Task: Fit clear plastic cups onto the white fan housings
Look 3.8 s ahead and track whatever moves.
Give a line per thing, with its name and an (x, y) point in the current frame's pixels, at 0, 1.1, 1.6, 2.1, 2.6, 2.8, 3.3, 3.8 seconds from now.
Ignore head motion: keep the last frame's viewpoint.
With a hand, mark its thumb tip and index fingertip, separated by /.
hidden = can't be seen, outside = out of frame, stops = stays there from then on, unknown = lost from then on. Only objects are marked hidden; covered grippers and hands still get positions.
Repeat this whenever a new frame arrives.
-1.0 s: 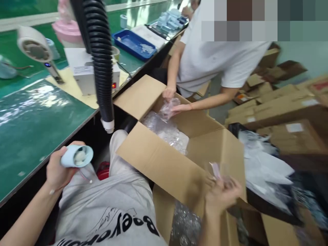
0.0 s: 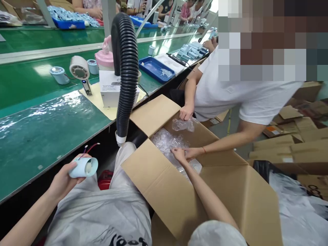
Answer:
white fan housing with wires: (84, 167) (97, 178) (99, 178) (99, 183) (99, 187) (100, 187) (100, 186) (99, 183)
clear plastic cup: hidden (108, 177) (109, 177) (113, 180) (110, 184) (111, 185) (109, 184) (103, 183)
left hand: (83, 158)/(87, 156) (100, 193)/(106, 168) (97, 195)/(107, 162) (94, 204)/(105, 168) (94, 208)/(104, 171) (94, 209)/(104, 172) (94, 205)/(105, 174) (91, 206)/(104, 166)
right hand: (174, 141)/(174, 138) (106, 170)/(112, 179) (107, 188)/(104, 174) (105, 191)/(108, 171) (106, 181)/(110, 173) (107, 174)/(111, 178) (107, 167)/(104, 197) (103, 197)/(101, 176)

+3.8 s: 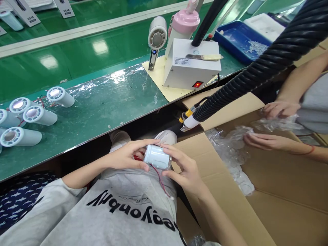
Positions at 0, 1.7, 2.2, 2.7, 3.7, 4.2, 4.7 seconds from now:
white fan housing with wires: (60, 96) (40, 98) (21, 90) (124, 150) (145, 150) (147, 154) (152, 148)
clear plastic cup: hidden hidden hidden (207, 155) (160, 150) (159, 156) (166, 153)
left hand: (152, 172)/(162, 143) (73, 100)/(60, 98) (79, 103)/(73, 91) (136, 134)/(136, 142) (146, 161)/(153, 140) (147, 168)/(155, 140) (149, 162)/(156, 134)

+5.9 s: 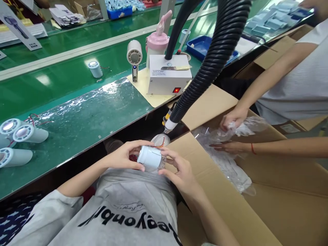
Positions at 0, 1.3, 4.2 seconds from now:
white fan housing with wires: (150, 156) (147, 166) hidden
white fan housing with wires: hidden (44, 117) (71, 114)
clear plastic cup: (161, 161) (157, 169) hidden
left hand: (145, 173)/(155, 145) (141, 181)/(154, 159) (91, 117)/(91, 114)
right hand: (157, 171)/(158, 154) (159, 152)/(149, 169) unknown

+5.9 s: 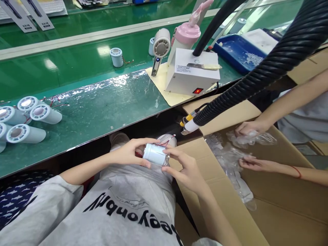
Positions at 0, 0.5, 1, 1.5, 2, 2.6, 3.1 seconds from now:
white fan housing with wires: (155, 154) (156, 158) (156, 160) (155, 159) (156, 163) stops
clear plastic cup: (166, 159) (169, 161) (167, 162) (166, 162) (169, 167) (166, 169) (164, 167)
left hand: (153, 169)/(161, 143) (152, 174)/(166, 148) (150, 175)/(166, 148) (149, 177)/(165, 146) (147, 180)/(165, 148) (147, 181)/(165, 152) (149, 178)/(164, 155)
right hand: (160, 166)/(160, 153) (165, 166)/(163, 152) (168, 159)/(164, 151) (167, 162)/(164, 154) (167, 174)/(165, 157) (171, 158)/(162, 160) (166, 148)/(152, 169)

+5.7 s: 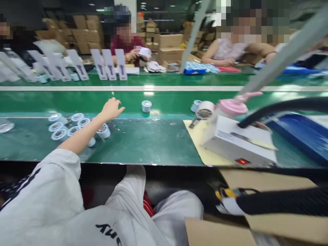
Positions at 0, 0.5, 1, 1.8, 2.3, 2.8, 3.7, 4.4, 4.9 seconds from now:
white fan housing with wires: (104, 131) hidden hidden (168, 208) (172, 211) (175, 218) (174, 220) (175, 225) (175, 217)
clear plastic cup: hidden hidden (182, 222) (181, 219) (181, 223) (187, 231) (183, 231) (183, 234) (178, 222)

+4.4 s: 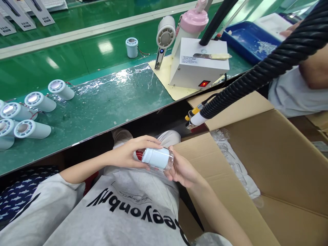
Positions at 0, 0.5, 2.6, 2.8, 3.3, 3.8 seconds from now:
white fan housing with wires: (61, 90) (61, 90) (108, 112) (137, 143) (143, 145) (145, 147)
clear plastic cup: (166, 160) (160, 154) hidden hidden hidden hidden
clear plastic cup: hidden hidden (180, 150) (159, 146) (158, 149) (161, 149)
left hand: (151, 171)/(166, 149) (153, 162)/(159, 138) (109, 99)/(117, 110) (144, 130)/(146, 138) (151, 148)/(154, 139) (152, 162)/(157, 139)
right hand: (166, 144)/(159, 161) (162, 164)/(161, 155) (181, 152)/(174, 139) (151, 150)/(145, 137) (149, 151)/(152, 154) (155, 146)/(154, 151)

